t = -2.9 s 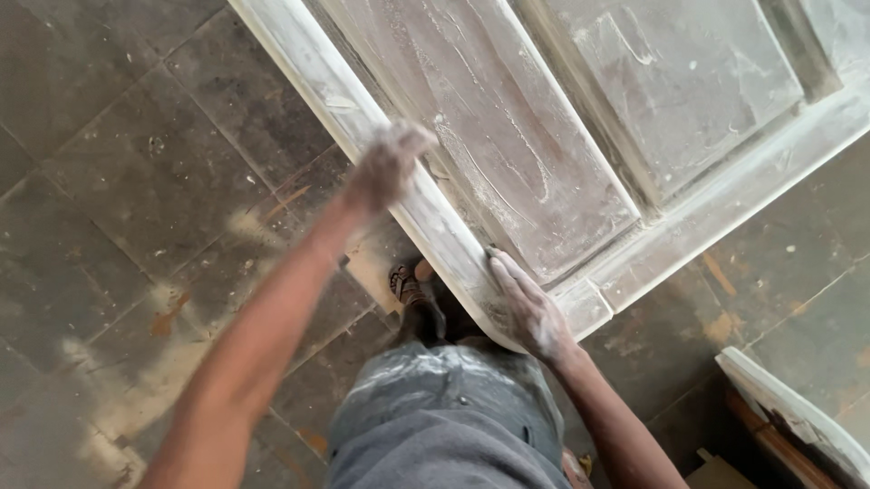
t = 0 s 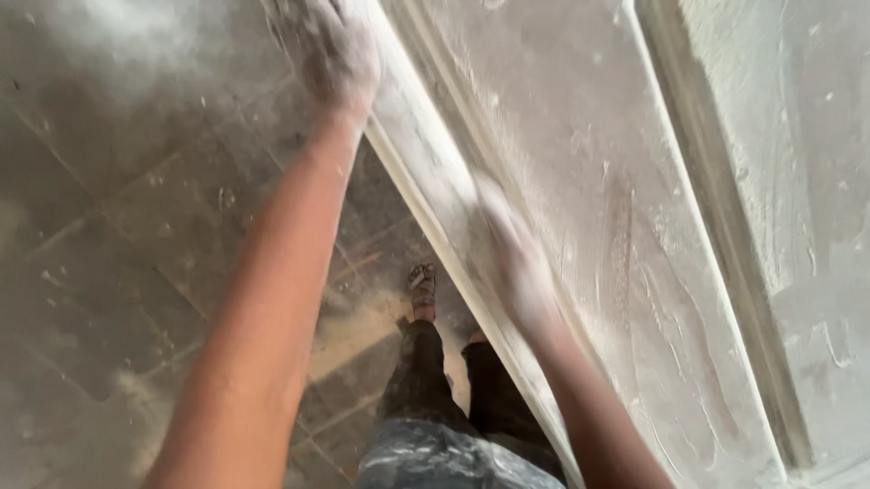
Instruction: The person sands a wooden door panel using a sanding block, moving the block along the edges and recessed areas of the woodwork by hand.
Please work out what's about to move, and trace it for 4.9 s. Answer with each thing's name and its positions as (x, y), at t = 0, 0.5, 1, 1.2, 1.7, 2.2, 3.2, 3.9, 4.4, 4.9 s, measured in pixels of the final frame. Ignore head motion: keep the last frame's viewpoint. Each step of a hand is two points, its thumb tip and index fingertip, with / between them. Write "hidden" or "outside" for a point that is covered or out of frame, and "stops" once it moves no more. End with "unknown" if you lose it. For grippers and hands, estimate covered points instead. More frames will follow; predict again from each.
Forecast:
small folded gray sandpaper block: hidden hidden outside (406, 29) (540, 283) (645, 483) outside (635, 465) (642, 456) (636, 449)
left hand: outside outside outside outside outside (412, 87)/(394, 44) (577, 337)/(581, 315) unknown
right hand: (481, 220)/(468, 183) (376, 8)/outside (401, 29)/outside (406, 46)/(391, 11) (475, 162)/(458, 131) outside/(632, 470) outside outside/(646, 482) (639, 484)/(647, 475) (636, 485)/(640, 474)

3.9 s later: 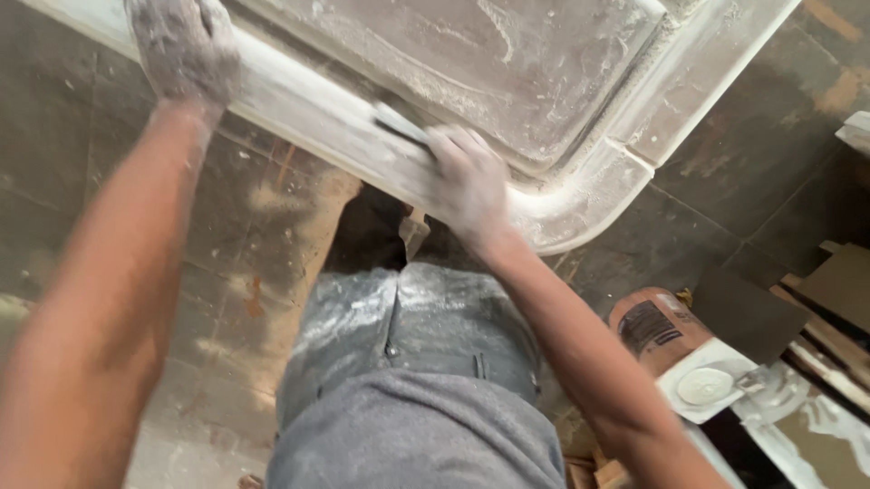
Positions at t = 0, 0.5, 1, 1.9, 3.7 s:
small folded gray sandpaper block: (404, 126) (360, 92) (343, 85) outside outside
right hand: (448, 161)/(437, 143) (405, 142)/(400, 121) (398, 144)/(389, 124) (126, 40)/outside outside

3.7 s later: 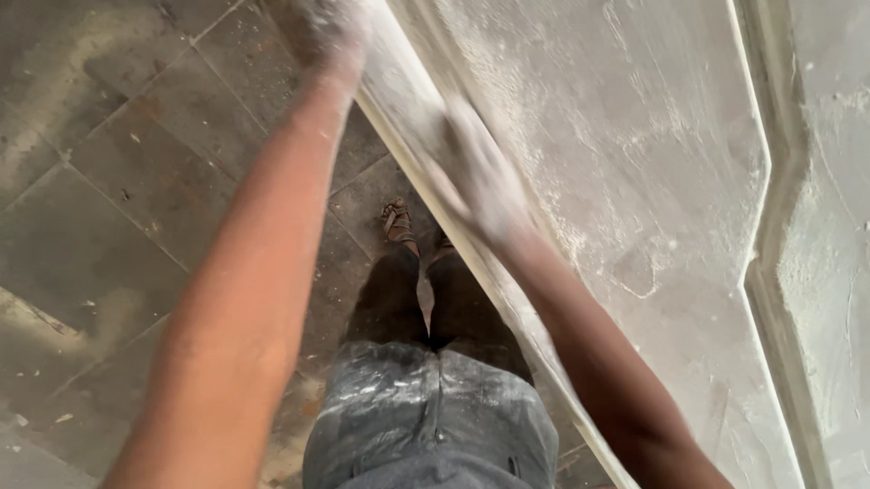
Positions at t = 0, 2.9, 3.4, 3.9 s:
small folded gray sandpaper block: (453, 129) outside outside outside
right hand: (440, 169)/(454, 119) outside outside outside

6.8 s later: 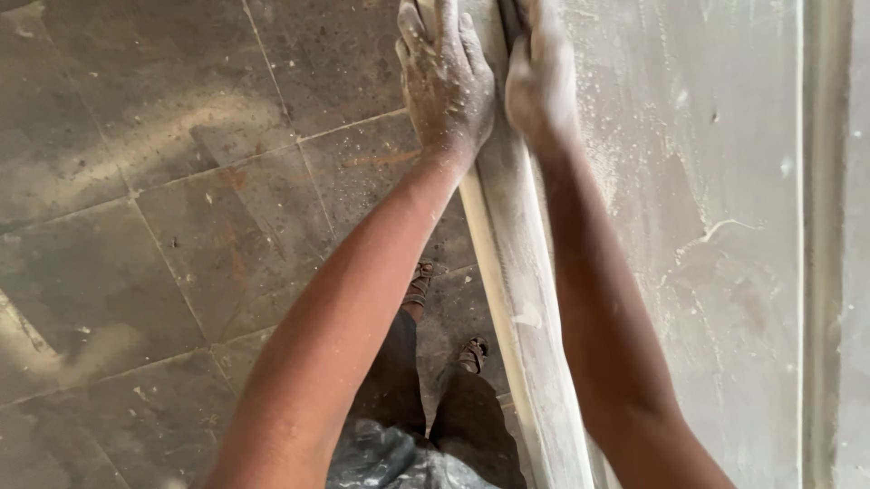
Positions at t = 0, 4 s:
small folded gray sandpaper block: (514, 19) outside
right hand: (523, 25)/outside outside

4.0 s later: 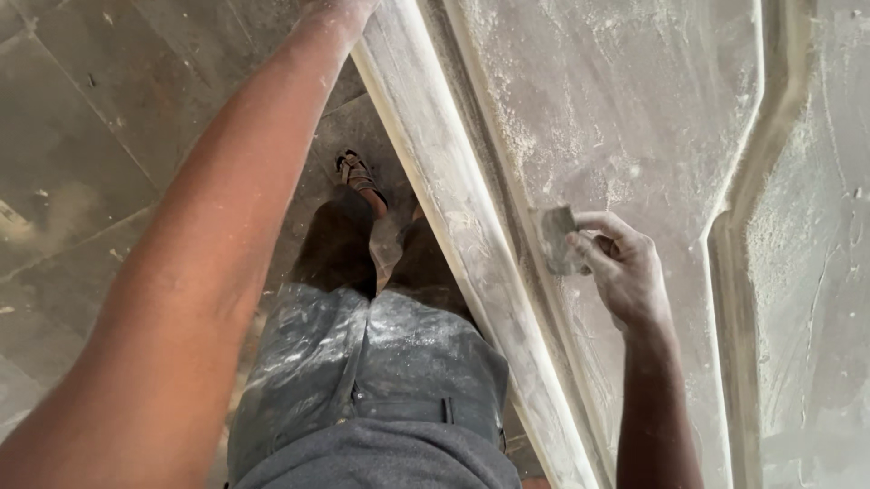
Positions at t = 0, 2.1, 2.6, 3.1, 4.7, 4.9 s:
small folded gray sandpaper block: (561, 240) (481, 79) (497, 146) (511, 194) outside outside
right hand: (576, 238)/(571, 227) (466, 96)/(536, 58) (495, 171)/(550, 185) (493, 183)/(514, 173) outside outside

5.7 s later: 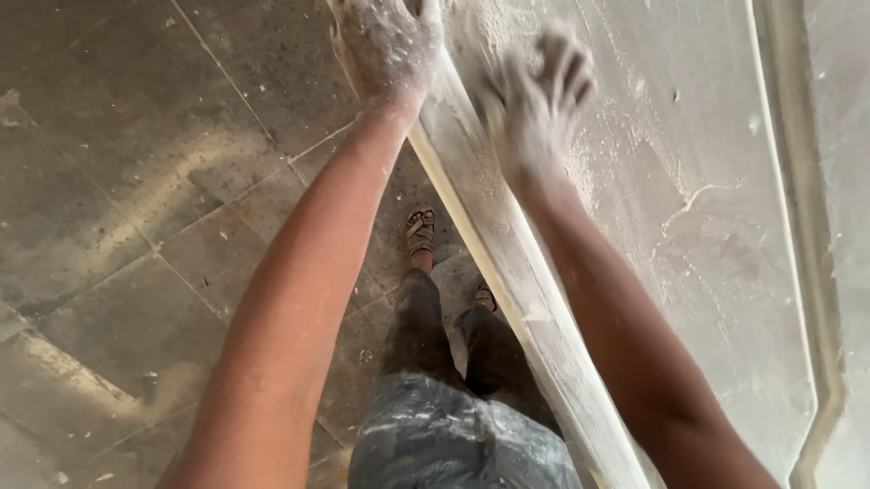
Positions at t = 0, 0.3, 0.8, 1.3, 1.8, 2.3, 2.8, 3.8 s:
small folded gray sandpaper block: (489, 98) (485, 96) (475, 79) (476, 82) (460, 22) (464, 54) (462, 6) (687, 418)
left hand: outside outside outside outside outside outside outside (667, 416)/(686, 411)
right hand: (475, 91)/(510, 66) (477, 95)/(507, 102) (470, 78)/(483, 62) (466, 78)/(486, 93) (451, 25)/(476, 46) (455, 63)/(480, 79) (449, 23)/(469, 30) (712, 425)/(724, 415)

